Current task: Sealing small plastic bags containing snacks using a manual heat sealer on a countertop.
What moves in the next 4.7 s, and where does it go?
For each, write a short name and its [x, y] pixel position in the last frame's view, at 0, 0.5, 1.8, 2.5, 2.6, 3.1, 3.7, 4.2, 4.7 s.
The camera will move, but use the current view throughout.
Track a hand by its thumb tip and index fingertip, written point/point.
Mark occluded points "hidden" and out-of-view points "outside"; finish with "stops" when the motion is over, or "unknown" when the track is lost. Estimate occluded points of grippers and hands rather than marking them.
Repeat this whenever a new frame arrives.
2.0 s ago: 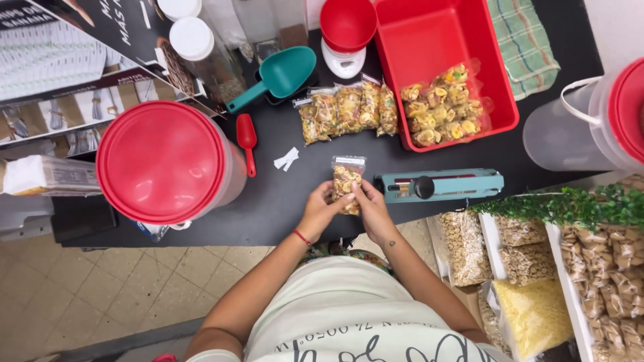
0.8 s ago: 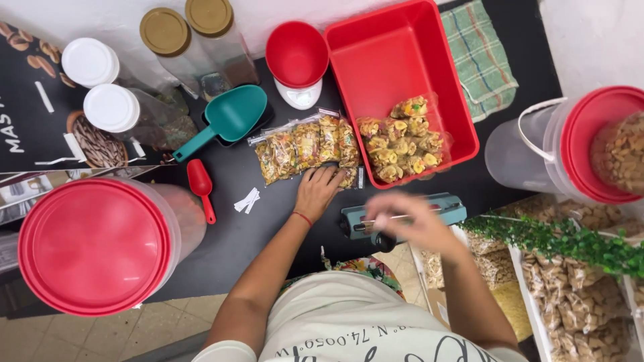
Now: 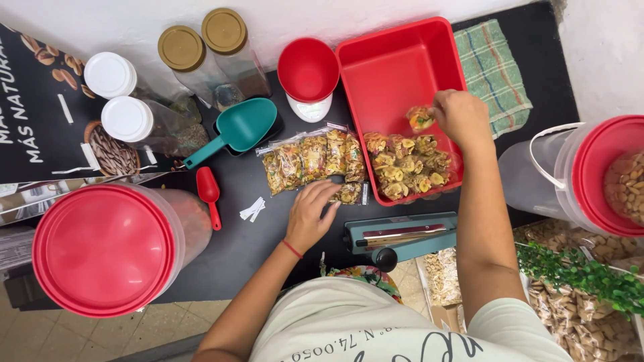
small clear bag of snack mix: [422, 119] [328, 219] [300, 247] [302, 263] [303, 260] [302, 259] [309, 258] [308, 260] [305, 264]
left hand: [337, 203]/[340, 187] [347, 239]/[334, 186] [296, 256]/[297, 242] [308, 271]/[313, 245] [308, 273]/[315, 239] [308, 268]/[311, 236] [305, 259]/[313, 237] [311, 267]/[315, 239] [311, 274]/[304, 236]
right hand: [433, 111]/[437, 111] [340, 214]/[341, 208] [306, 258]/[309, 262] [310, 278]/[314, 279] [308, 278]/[314, 280] [307, 272]/[314, 276] [313, 274]/[319, 276] [313, 275]/[318, 276] [321, 269]/[321, 257]

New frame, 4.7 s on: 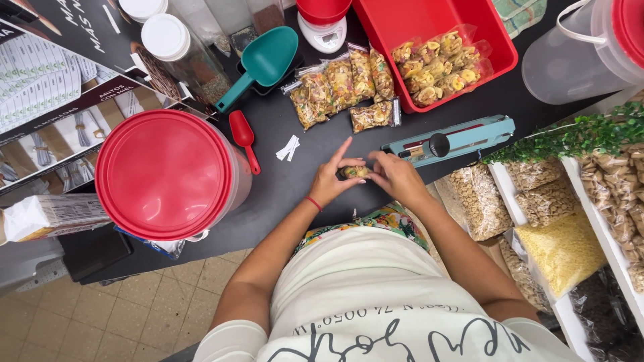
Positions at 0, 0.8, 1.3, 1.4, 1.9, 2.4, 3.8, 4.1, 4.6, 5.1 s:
small clear bag of snack mix: [354, 172] [357, 170] [356, 168] [356, 169] [367, 172] [365, 169] [354, 167] [353, 167] [353, 168] [363, 169]
left hand: [362, 180]/[350, 138] [351, 173]/[350, 161] [348, 164]/[349, 162] [345, 165]/[347, 164] [375, 177]/[363, 165] [370, 172]/[364, 166] [349, 167]/[345, 164] [341, 167]/[339, 165] [339, 168]/[337, 167] [374, 178]/[360, 163]
right hand: [371, 175]/[369, 162] [369, 171]/[372, 169] [371, 170]/[375, 168] [370, 170]/[375, 168] [369, 172]/[376, 171] [370, 171]/[377, 169] [366, 164]/[365, 162] [366, 163]/[366, 162] [366, 165]/[367, 166] [367, 169]/[366, 167]

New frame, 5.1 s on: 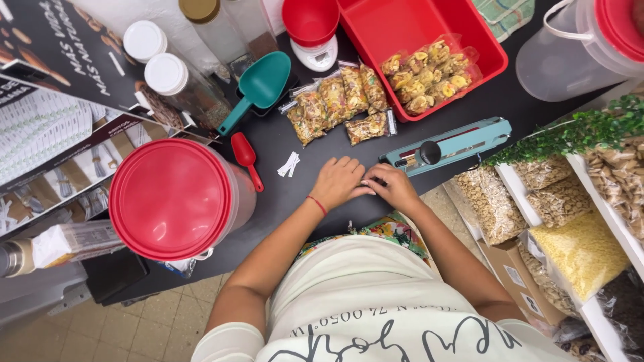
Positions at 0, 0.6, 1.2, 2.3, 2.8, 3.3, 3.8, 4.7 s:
small clear bag of snack mix: [360, 183] [368, 192] [375, 201] [389, 222] [399, 223] [394, 223] [403, 216] [401, 227]
left hand: [371, 191]/[357, 177] [366, 182]/[363, 181] [381, 184]/[371, 189] [383, 215]/[384, 210] [387, 218]/[385, 217] [388, 221]/[384, 224] [384, 212]/[378, 216] [418, 214]/[400, 208]
right hand: [364, 182]/[363, 181] [365, 197]/[362, 169] [359, 218]/[359, 202] [392, 221]/[387, 196] [415, 207]/[407, 210] [405, 213]/[399, 215] [419, 200]/[413, 205] [411, 210]/[408, 214]

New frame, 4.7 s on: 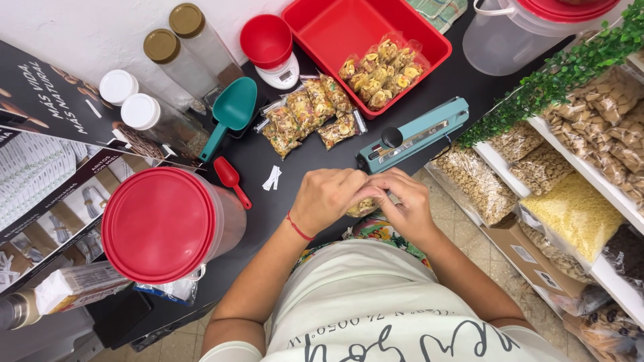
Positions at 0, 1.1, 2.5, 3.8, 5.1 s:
small clear bag of snack mix: [362, 204] [386, 181] [421, 159] [425, 155] [427, 154]
left hand: [374, 189]/[359, 187] [378, 157]/[371, 158] [411, 137]/[409, 130] [407, 136]/[401, 131] [412, 144]/[426, 133]
right hand: [367, 186]/[366, 191] [381, 182]/[380, 170] [426, 157]/[423, 154] [426, 149]/[425, 146] [428, 150]/[427, 148]

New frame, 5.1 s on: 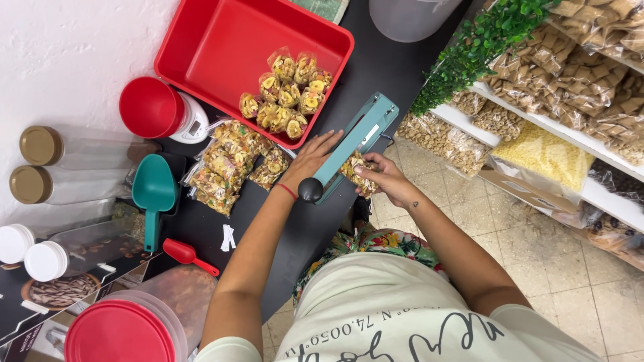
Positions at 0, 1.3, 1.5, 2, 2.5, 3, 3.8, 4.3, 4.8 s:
teal manual heat sealer: [352, 146] [352, 146] [352, 146] [352, 146] [352, 146] [352, 146] [351, 141] [351, 135] [341, 138]
left hand: [339, 170]/[349, 152] [334, 170]/[350, 145] [339, 167]/[354, 144] [336, 175]/[353, 146] [335, 175]/[351, 145] [314, 161]/[319, 136] [325, 155]/[320, 153] [321, 155]/[317, 154] [317, 153]/[313, 154]

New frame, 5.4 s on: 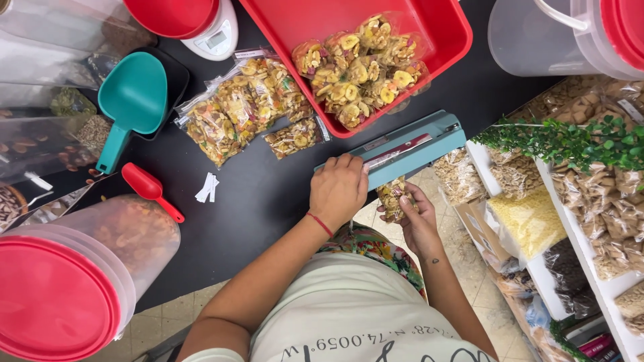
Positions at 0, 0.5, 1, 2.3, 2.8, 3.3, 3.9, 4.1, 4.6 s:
left hand: [367, 171]/[359, 166] [366, 170]/[358, 167] [359, 170]/[357, 163] [353, 173]/[355, 163] [360, 171]/[355, 170] [370, 168]/[376, 163] [385, 169]/[388, 150] [396, 169]/[397, 154] [392, 163]/[398, 142]

